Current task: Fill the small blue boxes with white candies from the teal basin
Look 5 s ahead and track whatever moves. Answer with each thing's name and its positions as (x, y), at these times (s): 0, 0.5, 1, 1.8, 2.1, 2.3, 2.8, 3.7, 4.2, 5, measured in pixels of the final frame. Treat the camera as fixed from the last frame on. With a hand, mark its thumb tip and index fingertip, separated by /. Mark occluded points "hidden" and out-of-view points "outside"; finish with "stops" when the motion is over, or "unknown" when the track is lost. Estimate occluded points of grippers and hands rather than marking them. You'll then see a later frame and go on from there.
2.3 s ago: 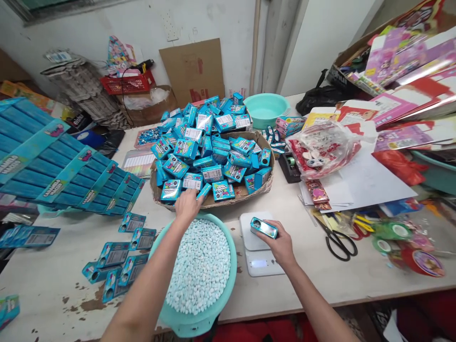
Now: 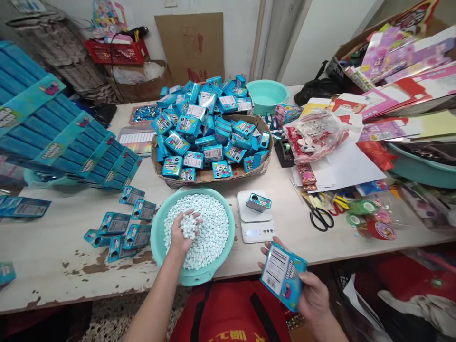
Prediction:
small blue candy box: (284, 276) (223, 240) (204, 233) (204, 232) (203, 232) (206, 232) (223, 243) (202, 236) stops
left hand: (186, 213)/(192, 213) (188, 208)/(190, 211) (185, 204)/(187, 210) (188, 200)/(193, 209) (188, 204)/(192, 207) (193, 206)/(197, 209) (212, 205)/(211, 203) (184, 208)/(185, 215) (185, 203)/(189, 211) (187, 204)/(192, 213)
right hand: (298, 262)/(271, 240) (222, 245)/(219, 221) (211, 242)/(201, 224) (211, 241)/(201, 223) (212, 242)/(201, 222) (211, 240)/(202, 222) (226, 252)/(223, 234) (209, 242)/(201, 227) (207, 240)/(201, 224) (207, 241)/(201, 224)

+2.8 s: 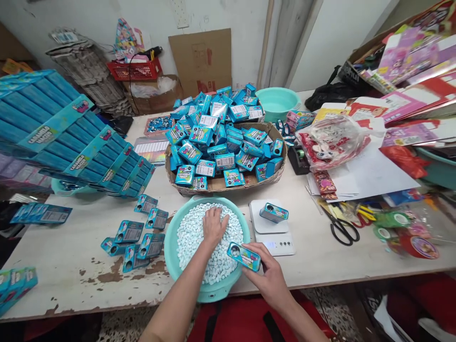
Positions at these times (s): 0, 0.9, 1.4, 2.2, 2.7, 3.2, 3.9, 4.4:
small blue candy box: (274, 213) (274, 213) (274, 213) (274, 213) (274, 213) (274, 213) (274, 213) (264, 220)
small blue candy box: (244, 256) (224, 245) (223, 244) (224, 246) (220, 247) (277, 256) (322, 249) (324, 248)
left hand: (226, 213)/(224, 210) (201, 217)/(202, 224) (202, 212)/(205, 220) (205, 213)/(209, 223) (213, 216)/(211, 225) (215, 228)/(210, 234) (214, 230)/(211, 233) (213, 236)/(215, 235)
right hand: (245, 265)/(241, 246) (225, 254)/(217, 237) (223, 251)/(217, 234) (224, 252)/(218, 234) (223, 255)/(219, 236) (283, 264)/(285, 245) (308, 245)/(338, 235) (268, 226)/(271, 216)

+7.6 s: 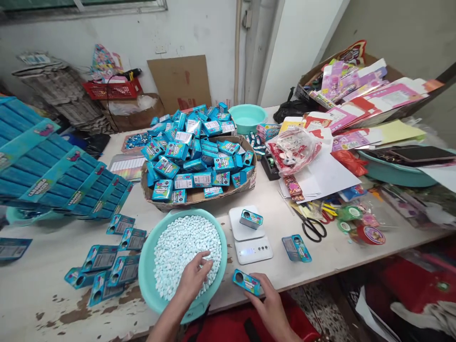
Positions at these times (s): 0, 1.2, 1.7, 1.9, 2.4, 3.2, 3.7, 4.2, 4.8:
small blue candy box: (251, 219) (251, 219) (251, 219) (251, 219) (247, 221) (201, 252) (223, 241) (251, 219) (251, 220)
small blue candy box: (247, 282) (238, 278) stops
left hand: (213, 259)/(211, 254) (205, 262)/(205, 260) (204, 258)/(204, 253) (210, 252)/(208, 247) (180, 232)/(182, 242) (166, 225)/(175, 239) (182, 224)/(183, 234) (196, 235)/(195, 234) (203, 228)/(202, 230)
right hand: (248, 288)/(248, 277) (279, 300)/(278, 297) (278, 301)/(277, 300) (275, 273)/(276, 264) (249, 227)/(253, 217) (202, 257)/(200, 246) (227, 247)/(229, 235) (256, 226)/(261, 215) (286, 271)/(285, 267)

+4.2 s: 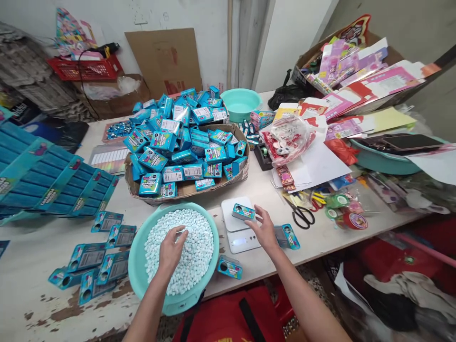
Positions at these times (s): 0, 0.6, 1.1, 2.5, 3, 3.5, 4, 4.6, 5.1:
small blue candy box: (243, 212) (243, 213) (243, 213) (113, 290) (106, 292) stops
small blue candy box: (287, 237) (287, 237) (287, 237) (281, 234) (246, 213) (245, 213) (245, 213) (245, 213) (222, 234)
left hand: (187, 231)/(186, 229) (193, 224)/(193, 224) (203, 220)/(203, 221) (120, 287)/(105, 298) (118, 296)/(98, 294) (175, 242)/(171, 234) (180, 243)/(179, 236) (176, 253)/(178, 254) (173, 241)/(175, 238)
right hand: (247, 218)/(253, 207) (275, 260)/(275, 256) (274, 265)/(274, 262) (273, 236)/(283, 231) (243, 219)/(252, 207) (282, 255)/(284, 251) (271, 242)/(273, 238) (245, 217)/(249, 209) (221, 241)/(223, 230)

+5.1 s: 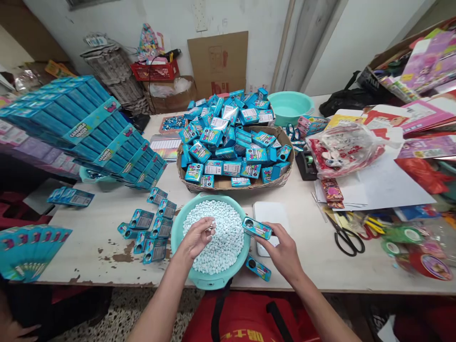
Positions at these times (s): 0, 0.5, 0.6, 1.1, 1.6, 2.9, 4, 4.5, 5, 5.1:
small blue candy box: (257, 229) (238, 235) (239, 234) (171, 194) (172, 195) (170, 200) stops
small blue candy box: (258, 269) (258, 269) (258, 269) (258, 269) (270, 262) (255, 245) (222, 237) (220, 239) (219, 240) (219, 230)
left hand: (214, 222)/(214, 221) (221, 228)/(227, 228) (215, 232)/(221, 217) (170, 199)/(160, 188) (175, 196)/(169, 190) (201, 220)/(207, 224) (195, 214)/(201, 223) unknown
right hand: (258, 234)/(260, 225) (239, 241)/(241, 231) (240, 240)/(242, 230) (263, 260)/(270, 242) (268, 267)/(273, 260) (254, 235)/(255, 229) (211, 246)/(216, 236) unknown

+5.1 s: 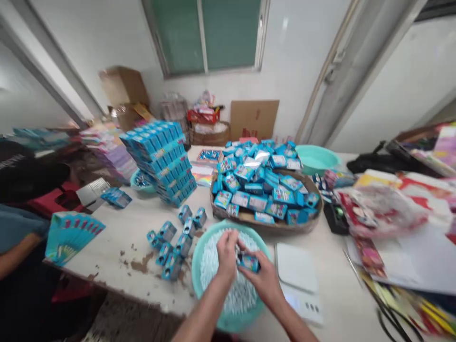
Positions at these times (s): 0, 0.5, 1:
left hand: (238, 234)/(240, 244) (238, 231)/(241, 235) (248, 242)/(248, 251)

